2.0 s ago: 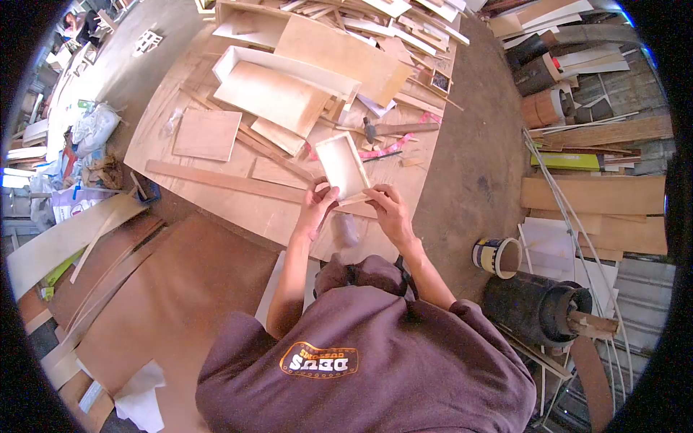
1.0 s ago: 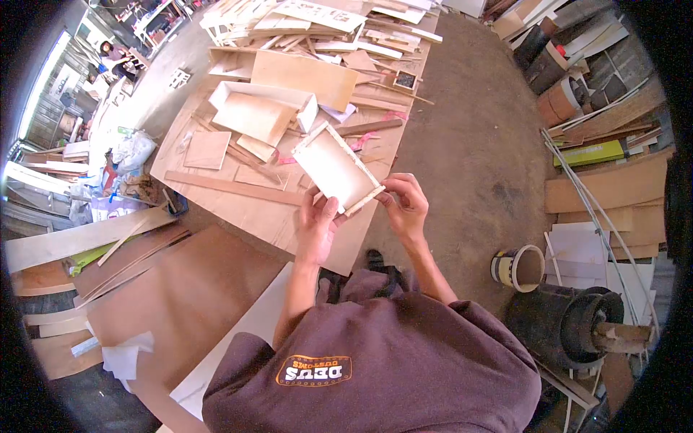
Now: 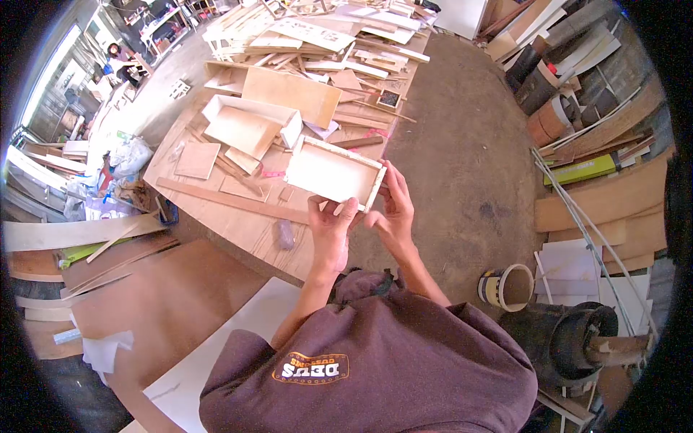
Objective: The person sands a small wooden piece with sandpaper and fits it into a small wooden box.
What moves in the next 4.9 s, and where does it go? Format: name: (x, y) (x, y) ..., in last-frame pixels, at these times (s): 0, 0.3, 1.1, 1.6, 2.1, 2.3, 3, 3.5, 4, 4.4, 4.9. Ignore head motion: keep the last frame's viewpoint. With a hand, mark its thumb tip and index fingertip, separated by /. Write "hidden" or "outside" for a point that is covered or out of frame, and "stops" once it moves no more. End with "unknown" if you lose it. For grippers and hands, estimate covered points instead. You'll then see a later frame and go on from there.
small open wooden box: (334, 174) (336, 176) (337, 185) (332, 190) (330, 198) (329, 198) (328, 203) (338, 209) (332, 211) (331, 217) (314, 227)
small flat wooden piece: (375, 189) (379, 191) (381, 201) (377, 204) (373, 208) (373, 207) (363, 206) (359, 209) (350, 211) (346, 221) (326, 225)
left hand: (352, 199)/(335, 192) (357, 203)/(338, 190) (360, 211)/(340, 191) (353, 219)/(333, 194) (351, 225)/(331, 199) (351, 225)/(332, 199) (343, 220)/(338, 205) (334, 230)/(329, 225) (353, 223)/(309, 194) (355, 231)/(305, 193) (307, 231)/(310, 206)
right hand: (360, 217)/(385, 161) (350, 220)/(388, 161) (349, 234)/(384, 169) (342, 233)/(376, 172) (344, 234)/(370, 177) (344, 231)/(370, 176) (348, 228)/(364, 181) (345, 227)/(360, 186) (346, 230)/(349, 194) (344, 240)/(344, 207) (343, 235)/(343, 203)

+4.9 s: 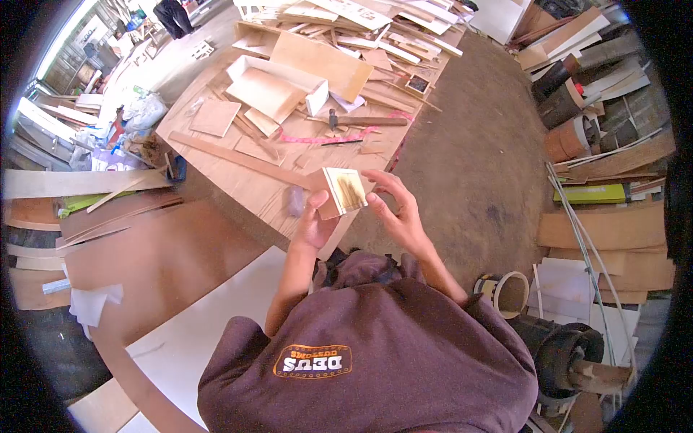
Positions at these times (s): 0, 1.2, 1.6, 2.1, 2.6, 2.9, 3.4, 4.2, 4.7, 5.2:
small open wooden box: (334, 192) (330, 189) (350, 185) (368, 174) (355, 194) (339, 187) (342, 186) (341, 189) (345, 195) (348, 198)
small flat wooden piece: (350, 189) (366, 225) (385, 231) (401, 215) (396, 197) (412, 178) (381, 178) (385, 184) (391, 195) (393, 198)
left hand: (327, 194)/(331, 171) (379, 225)/(310, 180) (394, 233)/(334, 175) (397, 226)/(373, 161) (337, 174)/(329, 159) (322, 180)/(312, 171) (323, 176)/(314, 168) (322, 177)/(313, 168) (331, 179)/(322, 169) (332, 181)/(324, 171)
right hand: (366, 202)/(370, 169) (371, 226)/(369, 206) (391, 235)/(392, 219) (405, 215)/(409, 202) (409, 173)/(397, 175) (430, 154)/(422, 158) (389, 173)/(380, 162) (383, 219)/(386, 163) (382, 230)/(395, 179) (384, 233)/(397, 163)

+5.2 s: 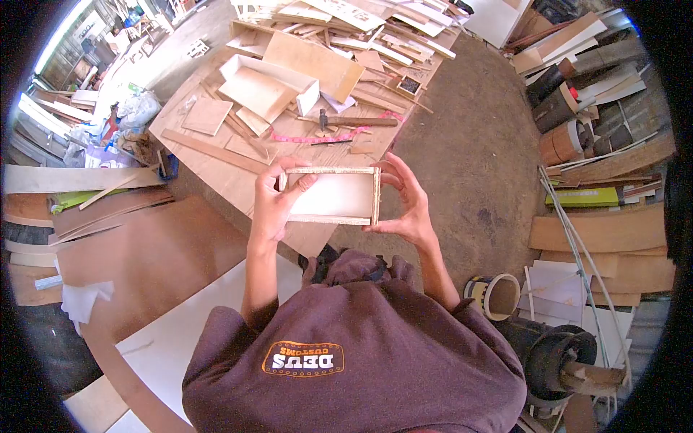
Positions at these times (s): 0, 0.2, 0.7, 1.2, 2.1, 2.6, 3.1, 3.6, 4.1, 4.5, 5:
small open wooden box: (331, 196) (330, 193) (328, 191) (328, 189) (327, 186) (337, 179) (339, 181) (337, 187) (331, 194) (329, 190) (324, 176)
small flat wooden piece: (377, 196) (375, 194) (371, 193) (359, 188) (353, 182) (356, 181) (352, 191) (344, 201) (336, 207) (336, 202) (340, 188)
left hand: (316, 179)/(309, 169) (315, 177)/(309, 168) (315, 174)/(309, 164) (315, 175)/(313, 168) (315, 178)/(313, 172) (320, 172)/(309, 156) (354, 198)/(320, 148) (352, 200)/(320, 152) (346, 207)/(320, 163) (339, 204)/(321, 165) (348, 196)/(314, 156)
right hand: (367, 232)/(381, 161) (364, 229)/(374, 163) (360, 227)/(368, 162) (352, 222)/(358, 158) (351, 214)/(356, 153) (358, 207)/(361, 153) (357, 215)/(357, 165) (349, 222)/(344, 173) (346, 230)/(335, 183) (340, 236)/(340, 172) (353, 187)/(350, 181)

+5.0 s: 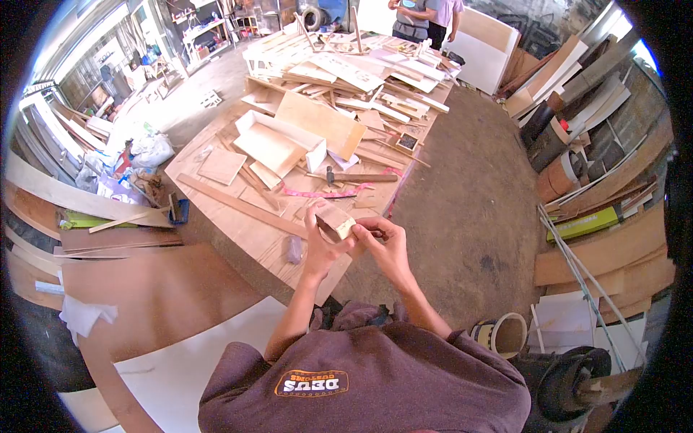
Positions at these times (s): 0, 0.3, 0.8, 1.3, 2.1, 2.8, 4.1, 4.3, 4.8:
small open wooden box: (334, 221) (335, 209) (339, 200) (340, 194) (349, 197) (363, 190) (421, 152) (431, 129) (432, 92)
small flat wooden piece: (348, 231) (359, 228) (373, 225) (375, 218) (361, 213) (364, 218) (432, 166) (441, 139) (448, 97)
left hand: (355, 237)/(325, 205) (368, 235)/(326, 194) (384, 233)/(324, 181) (383, 230)/(326, 178) (363, 207)/(325, 180) (371, 215)/(334, 177) (437, 169)/(412, 145) (447, 142)/(423, 126) (451, 103)/(423, 89)
right hand: (358, 229)/(356, 224) (365, 231)/(367, 221) (366, 237)/(381, 210) (368, 231)/(382, 203) (371, 229)/(382, 206) (381, 235)/(395, 212) (435, 176)/(443, 161) (446, 149)/(451, 134) (454, 105)/(454, 87)

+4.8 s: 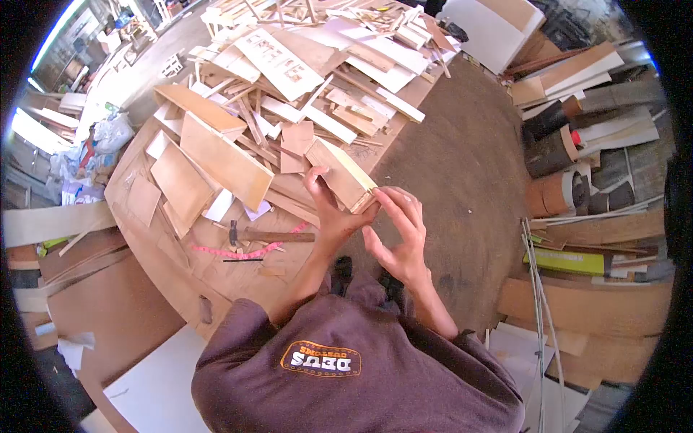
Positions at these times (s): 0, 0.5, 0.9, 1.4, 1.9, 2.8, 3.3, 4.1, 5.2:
small open wooden box: (341, 175) (342, 138) (359, 113) (351, 142) (307, 237) (347, 226) (383, 182) (362, 156) (308, 212)
small flat wooden piece: (365, 200) (383, 156) (381, 125) (363, 158) (315, 245) (353, 230) (385, 183) (364, 157) (308, 209)
left hand: (375, 204)/(324, 168) (385, 150)/(327, 140) (385, 122)/(327, 117) (359, 157)/(310, 149) (312, 245)/(285, 240) (353, 223)/(324, 229) (388, 176)/(362, 186) (366, 152)/(341, 160) (316, 202)/(298, 219)
right hand: (367, 230)/(378, 192) (378, 168)/(388, 136) (400, 147)/(399, 104) (388, 164)/(391, 134) (340, 254)/(333, 230) (370, 237)/(365, 213) (414, 182)/(410, 162) (399, 161)/(392, 137) (341, 179)/(339, 174)

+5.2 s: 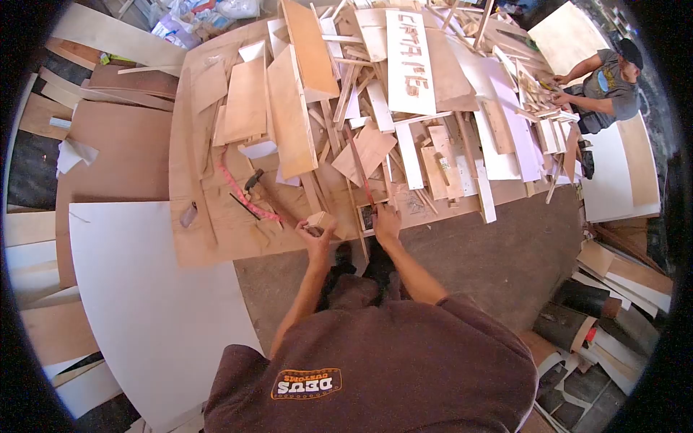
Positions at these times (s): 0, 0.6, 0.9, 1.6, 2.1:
small open wooden box: (319, 223) (333, 218) (321, 225) (265, 266) (257, 287)
small flat wooden piece: (323, 221) (339, 216) (327, 223) (269, 265) (259, 285)
left hand: (332, 223)/(309, 220) (339, 216)/(317, 213) (327, 224)/(306, 218) (265, 267)/(254, 264) (254, 288)/(241, 280)
right hand: (376, 214)/(377, 209) (383, 208)/(383, 203) (380, 209)/(381, 207) (332, 238)/(335, 236) (312, 286)/(312, 282)

